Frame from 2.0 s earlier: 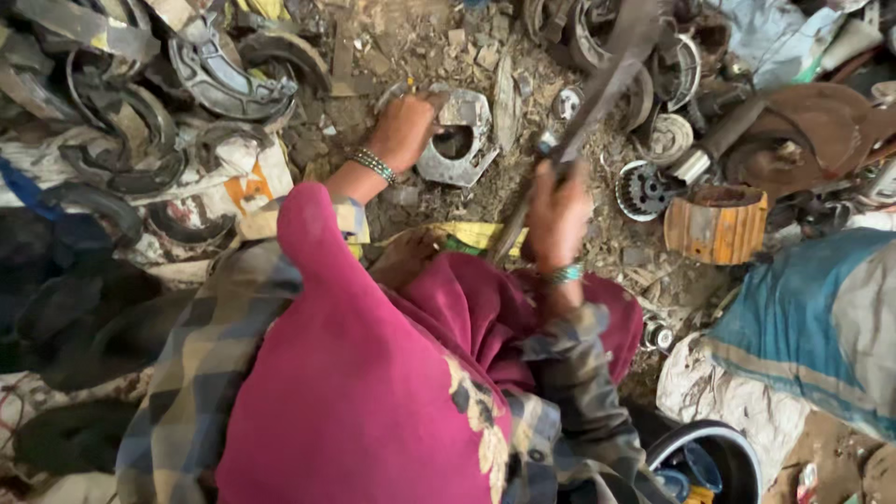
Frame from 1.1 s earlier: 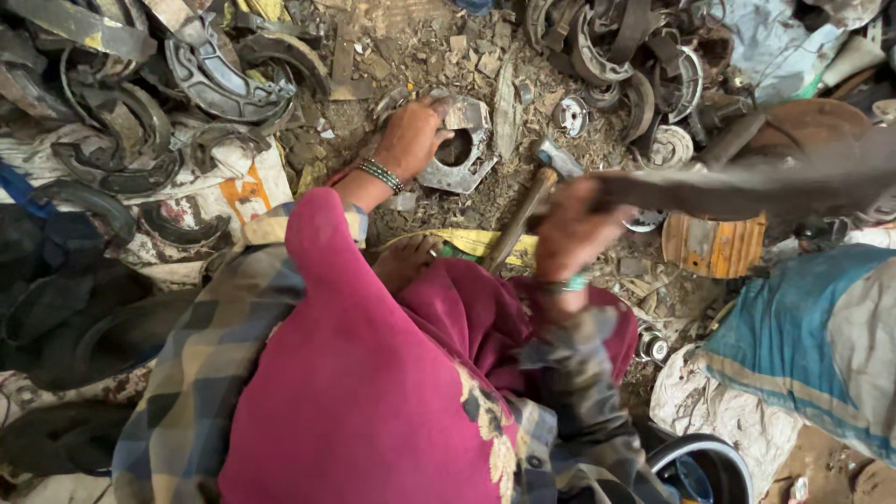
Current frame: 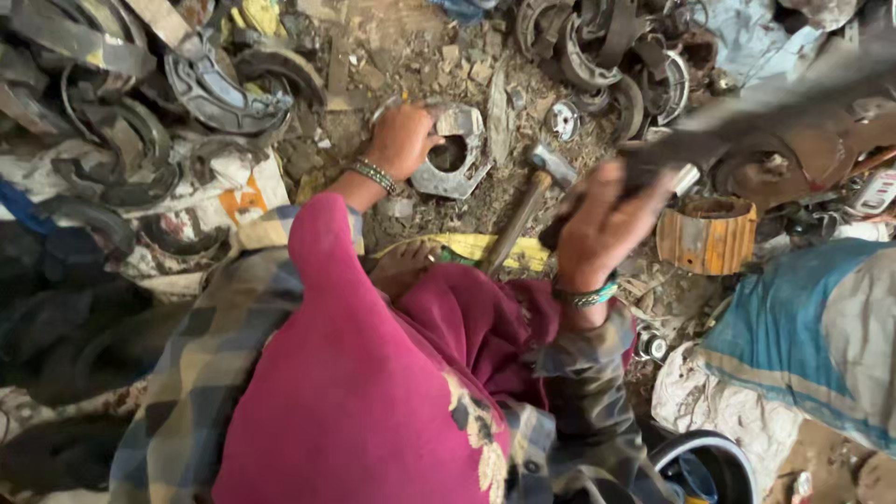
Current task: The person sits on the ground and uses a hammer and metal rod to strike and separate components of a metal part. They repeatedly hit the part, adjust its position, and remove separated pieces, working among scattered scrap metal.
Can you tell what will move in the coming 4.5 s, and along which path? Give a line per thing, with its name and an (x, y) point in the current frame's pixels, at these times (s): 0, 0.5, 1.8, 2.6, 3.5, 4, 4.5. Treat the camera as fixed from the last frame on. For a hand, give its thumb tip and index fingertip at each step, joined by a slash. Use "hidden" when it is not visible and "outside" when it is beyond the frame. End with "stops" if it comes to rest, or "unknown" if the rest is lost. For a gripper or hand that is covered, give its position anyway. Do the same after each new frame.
long flat metal blade: (742, 119) (554, 90) (689, 116) (745, 202) (507, 116) (502, 113) (478, 143)
left hand: (441, 145)/(441, 112) (447, 141)/(445, 114) (446, 144)/(431, 134) (439, 142)/(432, 122) (440, 140)/(427, 131) (442, 143)/(432, 121) (435, 142)/(429, 111)
right hand: (611, 183)/(632, 162) (513, 195)/(533, 182) (589, 178)/(603, 168) (637, 205)/(646, 188) (479, 206)/(496, 196) (487, 199)/(501, 185) (472, 229)/(488, 217)

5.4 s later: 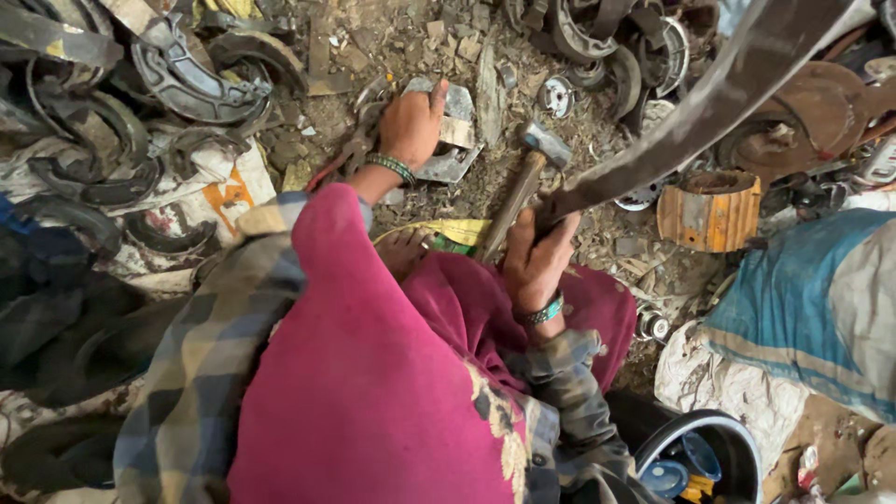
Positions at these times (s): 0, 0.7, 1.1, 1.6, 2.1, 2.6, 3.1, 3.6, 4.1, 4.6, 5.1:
long flat metal blade: (693, 123) (487, 136) (742, 220) (740, 148) (729, 144) (688, 120) (644, 109) (629, 109) (596, 110) (595, 117) (576, 121)
curved brake shoe with pale lining: (448, 130) (457, 145) (454, 156) stops
left hand: (451, 80)/(432, 123) (473, 107)/(446, 142) (458, 119)/(438, 146) (453, 126)/(430, 158) (461, 123)/(438, 153) (466, 124)/(441, 155) (470, 125)/(445, 157) (468, 127)/(441, 160) (466, 127)/(446, 157) (463, 127)/(438, 161) (463, 119)/(444, 145)
right hand: (528, 216)/(548, 203) (484, 226)/(504, 213) (548, 235)/(558, 221) (556, 234)/(579, 215) (552, 220)/(565, 213) (562, 202)/(579, 195) (545, 200)/(560, 195) (544, 196)/(564, 190) (531, 198)/(546, 200) (523, 207)/(549, 192) (514, 207)/(538, 196)

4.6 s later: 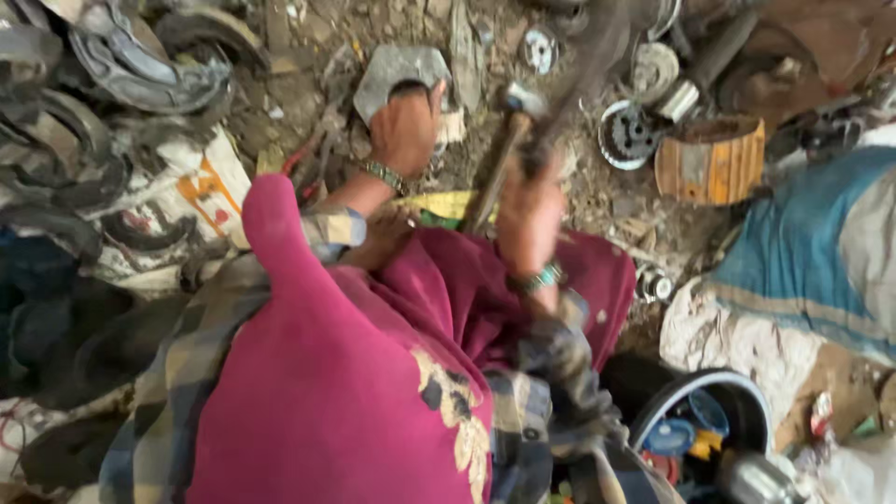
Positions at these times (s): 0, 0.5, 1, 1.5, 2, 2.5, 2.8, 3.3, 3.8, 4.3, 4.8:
long flat metal blade: (581, 70) (561, 77) (555, 75) (529, 78) (551, 75) (529, 73) (678, 109) (647, 110) (693, 165) (698, 164) (717, 184)
left hand: (444, 94)/(422, 133) (443, 85)/(427, 115) (443, 85)/(426, 121) (446, 89)/(426, 128) (446, 90)/(423, 127) (446, 92)/(419, 130) (446, 84)/(428, 117) stops
right hand: (512, 174)/(538, 155) (502, 175)/(527, 161) (503, 168)/(522, 157) (488, 169)/(514, 153) (498, 167)/(519, 161) (488, 167)/(506, 160) (515, 164)/(530, 157) (513, 169)/(527, 157) (526, 171)/(545, 165) (525, 168)/(546, 160) (539, 168)/(554, 163)

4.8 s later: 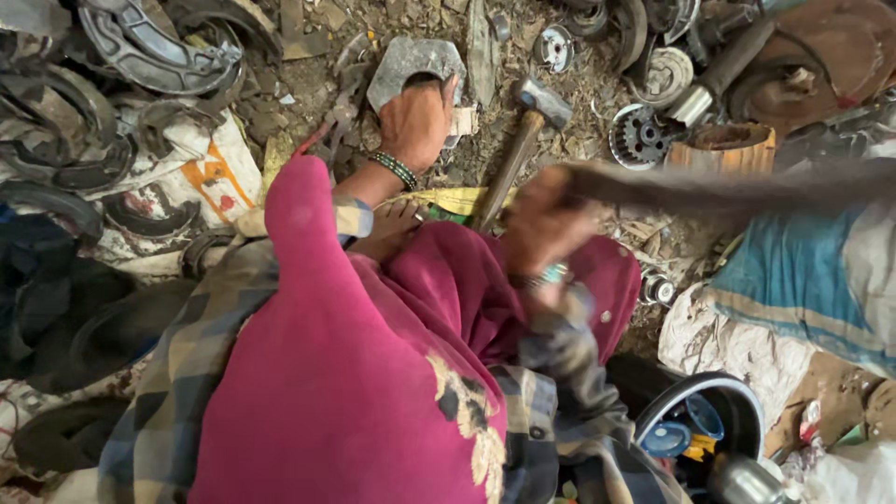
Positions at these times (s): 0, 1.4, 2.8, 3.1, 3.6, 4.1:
long flat metal blade: (728, 192) (735, 97) (509, 83) (703, 174) (732, 198) (740, 197)
right hand: (549, 168)/(565, 163) (551, 176)/(575, 167) (476, 178)/(500, 162) (523, 172)/(545, 165) (551, 174)/(572, 167) (579, 184)/(598, 174)

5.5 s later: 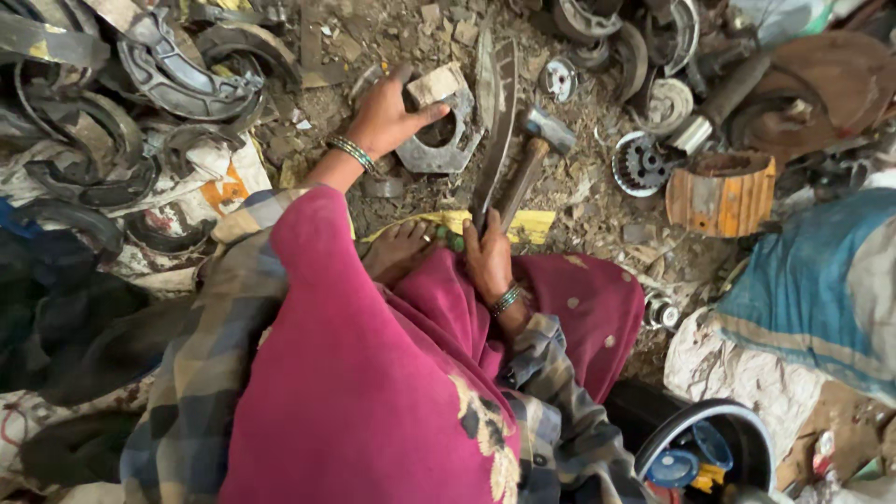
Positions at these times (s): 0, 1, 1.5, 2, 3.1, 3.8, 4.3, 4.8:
long flat metal blade: (501, 129) (539, 62) (534, 83) (490, 108) (510, 88) (552, 104) (568, 153) (563, 157)
curved brake shoe with pale lining: (428, 88) (434, 80) (434, 84) (431, 81) (420, 75) (421, 90) (315, 58) hidden
left hand: (446, 112)/(412, 71) (430, 101)/(420, 62) (420, 101)/(413, 63) (410, 103)/(409, 65) (411, 102)/(397, 74) (412, 112)/(407, 70) (320, 84)/(292, 43) outside
right hand: (467, 222)/(482, 211) (497, 179)/(519, 157) (495, 190)/(515, 172) (472, 191)/(493, 169) (484, 187)/(507, 165) (522, 193)/(536, 188) (556, 176)/(566, 165) (586, 135)/(591, 125)

